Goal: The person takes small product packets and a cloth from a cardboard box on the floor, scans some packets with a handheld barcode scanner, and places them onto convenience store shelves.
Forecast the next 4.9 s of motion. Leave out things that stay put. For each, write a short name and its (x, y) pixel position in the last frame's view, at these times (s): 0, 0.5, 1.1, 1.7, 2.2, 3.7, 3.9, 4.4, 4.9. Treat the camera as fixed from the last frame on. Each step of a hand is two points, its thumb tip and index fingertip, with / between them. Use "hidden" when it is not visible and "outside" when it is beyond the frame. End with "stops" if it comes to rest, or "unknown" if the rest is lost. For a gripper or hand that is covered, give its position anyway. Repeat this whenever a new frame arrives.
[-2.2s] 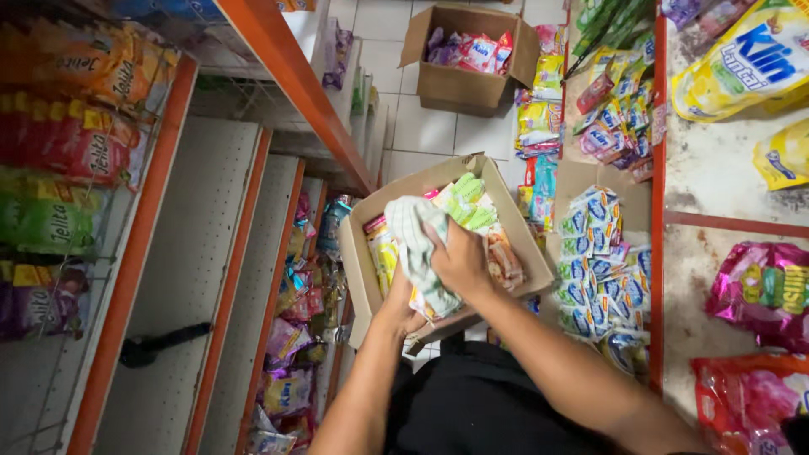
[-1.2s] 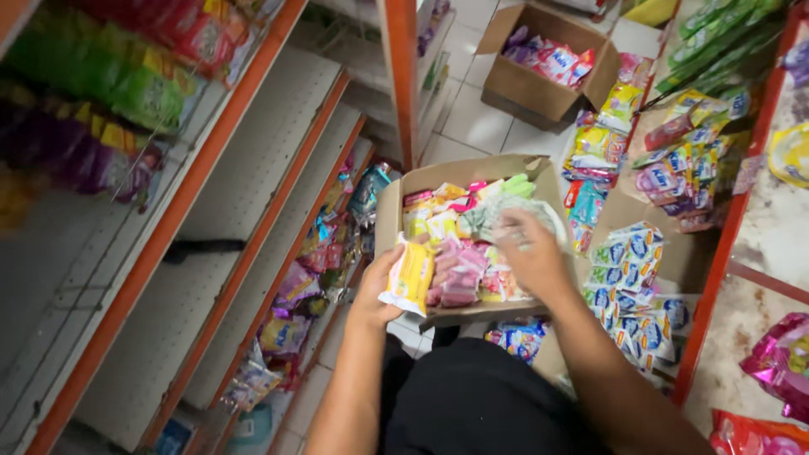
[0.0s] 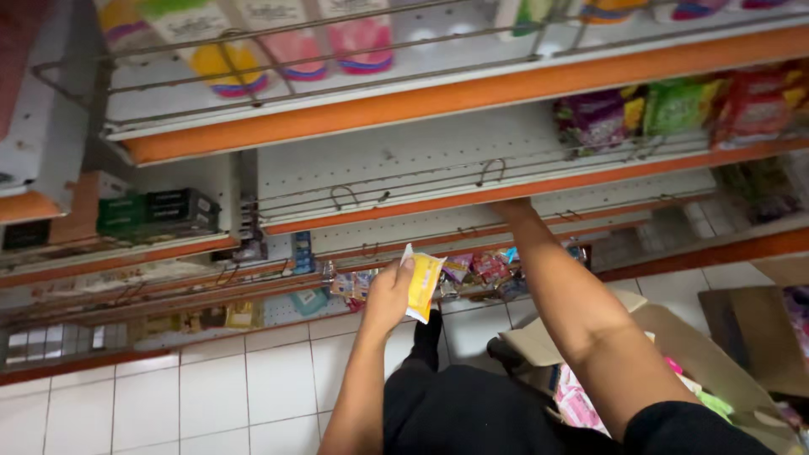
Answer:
green and white checked cloth: (702, 416) (702, 416) (702, 416) (702, 416) (702, 416) (702, 416) (702, 416) (642, 428) (602, 453)
black handheld barcode scanner: (507, 238) (497, 255) (491, 275) hidden hidden (492, 191) stops
yellow Harmony soap packet: (422, 284) (436, 275) (441, 269) (407, 286) (431, 252) (473, 55) (468, 71) stops
left hand: (409, 260)/(415, 265) (431, 252)/(428, 254) (433, 248)/(432, 252) (386, 263)/(410, 261) (411, 247)/(422, 237) (472, 27)/(458, 1) (497, 152)/(489, 141) (582, 372)/(582, 358) (609, 343)/(618, 337)
right hand: (478, 176)/(490, 155) (507, 285)/(509, 265) (502, 304)/(506, 275) (473, 183)/(477, 165) (474, 182)/(478, 164) (527, 86)/(534, 68) (587, 275)/(587, 270) (598, 425)/(612, 428) outside

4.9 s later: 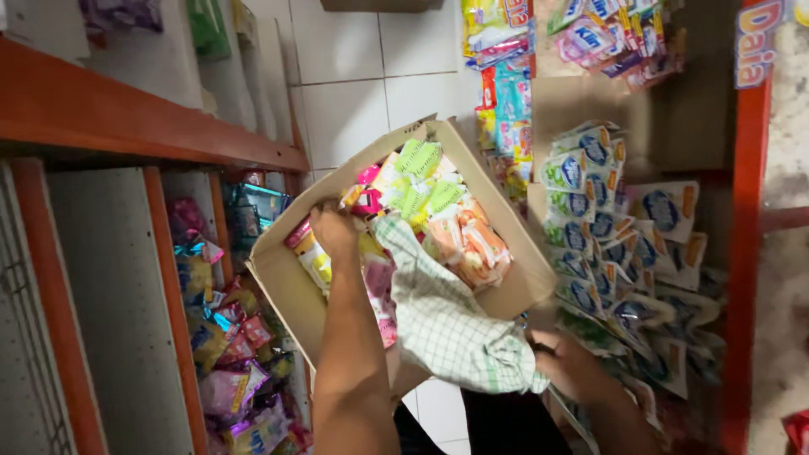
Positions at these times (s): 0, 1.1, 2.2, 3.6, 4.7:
green and white checked cloth: (449, 322) (421, 403) (404, 390) hidden (325, 364)
yellow Harmony soap packet: hidden hidden (321, 427) outside outside
left hand: (341, 211)/(334, 197) (394, 358)/(397, 342) (278, 430)/(308, 384) outside outside
right hand: (525, 360)/(505, 347) (431, 377)/(427, 351) (443, 381)/(438, 353) outside outside

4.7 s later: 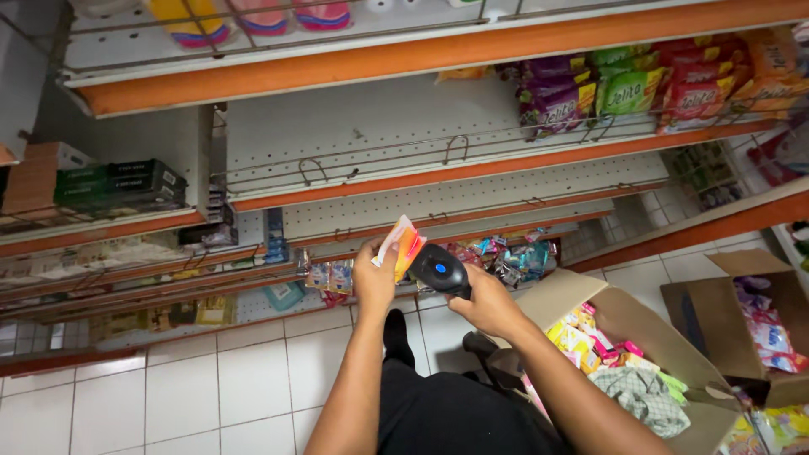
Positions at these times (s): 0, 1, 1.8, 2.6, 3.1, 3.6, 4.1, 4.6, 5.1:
green and white checked cloth: (638, 398) (638, 398) (638, 398) (638, 398) (638, 398) (638, 398) (638, 398) (638, 398) outside
black handheld barcode scanner: (441, 270) (461, 207) hidden (462, 176) stops
yellow Harmony soap packet: (402, 248) (396, 249) (366, 284) (468, 144) (476, 37) (473, 41) hidden hidden hidden
left hand: (394, 244)/(387, 241) (386, 246)/(380, 244) (335, 252)/(372, 253) (407, 162)/(448, 159) (455, 51)/(446, 49) (493, 52)/(469, 30) (529, 334)/(526, 329) (551, 394)/(548, 384) (570, 325)/(556, 332)
right hand: (451, 303)/(448, 276) (466, 230)/(475, 216) (467, 188)/(481, 163) (463, 168)/(478, 133) (492, 60)/(500, 1) (481, 58)/(493, 27) (569, 395)/(578, 400) (600, 454)/(597, 454) outside

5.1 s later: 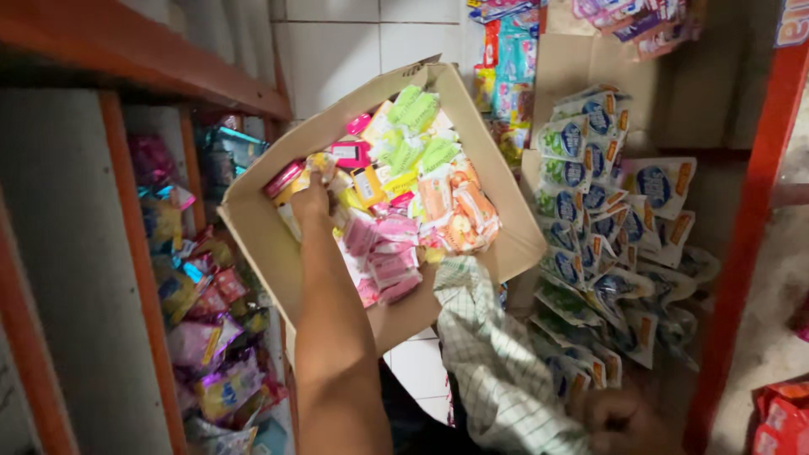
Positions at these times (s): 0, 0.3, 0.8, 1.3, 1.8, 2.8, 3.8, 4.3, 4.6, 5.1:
green and white checked cloth: (493, 360) (484, 344) (477, 379) (474, 453) outside outside hidden hidden hidden hidden
yellow Harmony soap packet: (319, 168) (316, 164) (396, 254) (431, 371) (404, 395) outside outside outside outside outside
left hand: (317, 171)/(326, 189) (322, 171)/(322, 184) (396, 276)/(397, 273) (442, 390)/(442, 399) (333, 422)/(370, 393) outside/(324, 433) outside outside outside outside
right hand: (596, 442)/(608, 435) (556, 416)/(549, 409) (521, 358)/(511, 352) (464, 339)/(449, 338) outside (371, 397)/(338, 370) outside outside outside outside

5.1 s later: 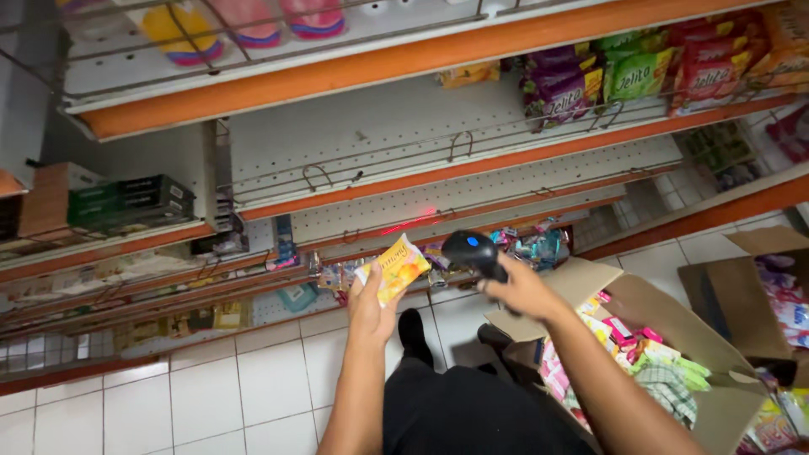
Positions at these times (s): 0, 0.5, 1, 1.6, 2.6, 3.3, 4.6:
green and white checked cloth: (664, 389) (664, 389) (664, 389) (664, 389) (664, 389) (664, 389) outside
black handheld barcode scanner: (475, 254) (494, 310) (500, 335) (483, 174) hidden (465, 162) (465, 162)
yellow Harmony soap packet: (393, 268) (429, 296) (433, 290) (430, 232) (480, 39) (470, 75) hidden
left hand: (375, 268)/(381, 262) (418, 271)/(452, 284) (428, 256)/(459, 286) (427, 247)/(415, 219) (469, 40)/(452, 16) (439, 70)/(432, 66) (612, 410)/(600, 400)
right hand: (482, 291)/(481, 271) (491, 350)/(491, 337) (498, 377)/(499, 376) (479, 188)/(487, 172) (463, 140)/(470, 118) (510, 244)/(525, 226) outside

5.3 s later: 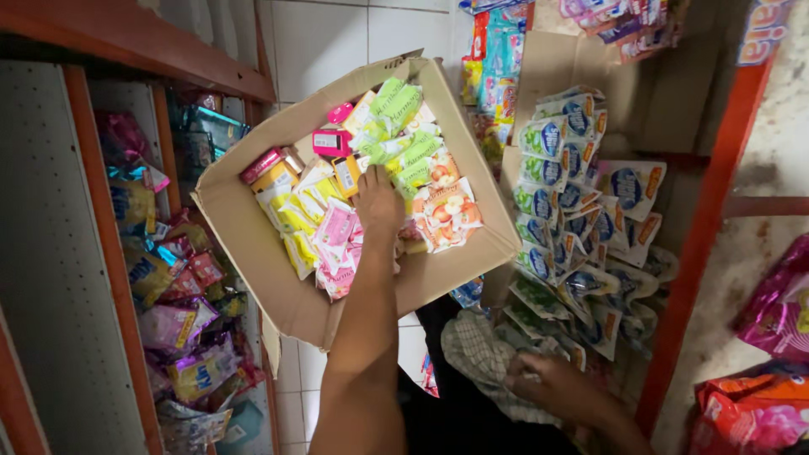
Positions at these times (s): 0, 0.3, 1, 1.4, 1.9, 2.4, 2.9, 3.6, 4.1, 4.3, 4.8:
green and white checked cloth: (487, 360) (487, 359) (477, 365) (485, 366) (494, 377) outside outside outside outside outside outside
pink Harmony soap packet: hidden hidden hidden hidden (313, 255) (291, 361) (274, 388) (245, 432) outside outside outside
left hand: (391, 187)/(379, 168) (392, 184)/(388, 172) (332, 218)/(309, 203) (358, 211)/(336, 195) (324, 250)/(321, 253) (336, 339)/(347, 303) outside/(260, 408) outside/(260, 404) outside/(203, 454) outside outside
right hand: (512, 383)/(514, 386) (511, 375)/(514, 379) (498, 391)/(498, 363) (500, 397)/(501, 360) (511, 374)/(507, 366) (349, 404)/(352, 358) outside/(258, 401) outside/(258, 452) (431, 293)/(437, 254) (341, 261)/(339, 216) outside

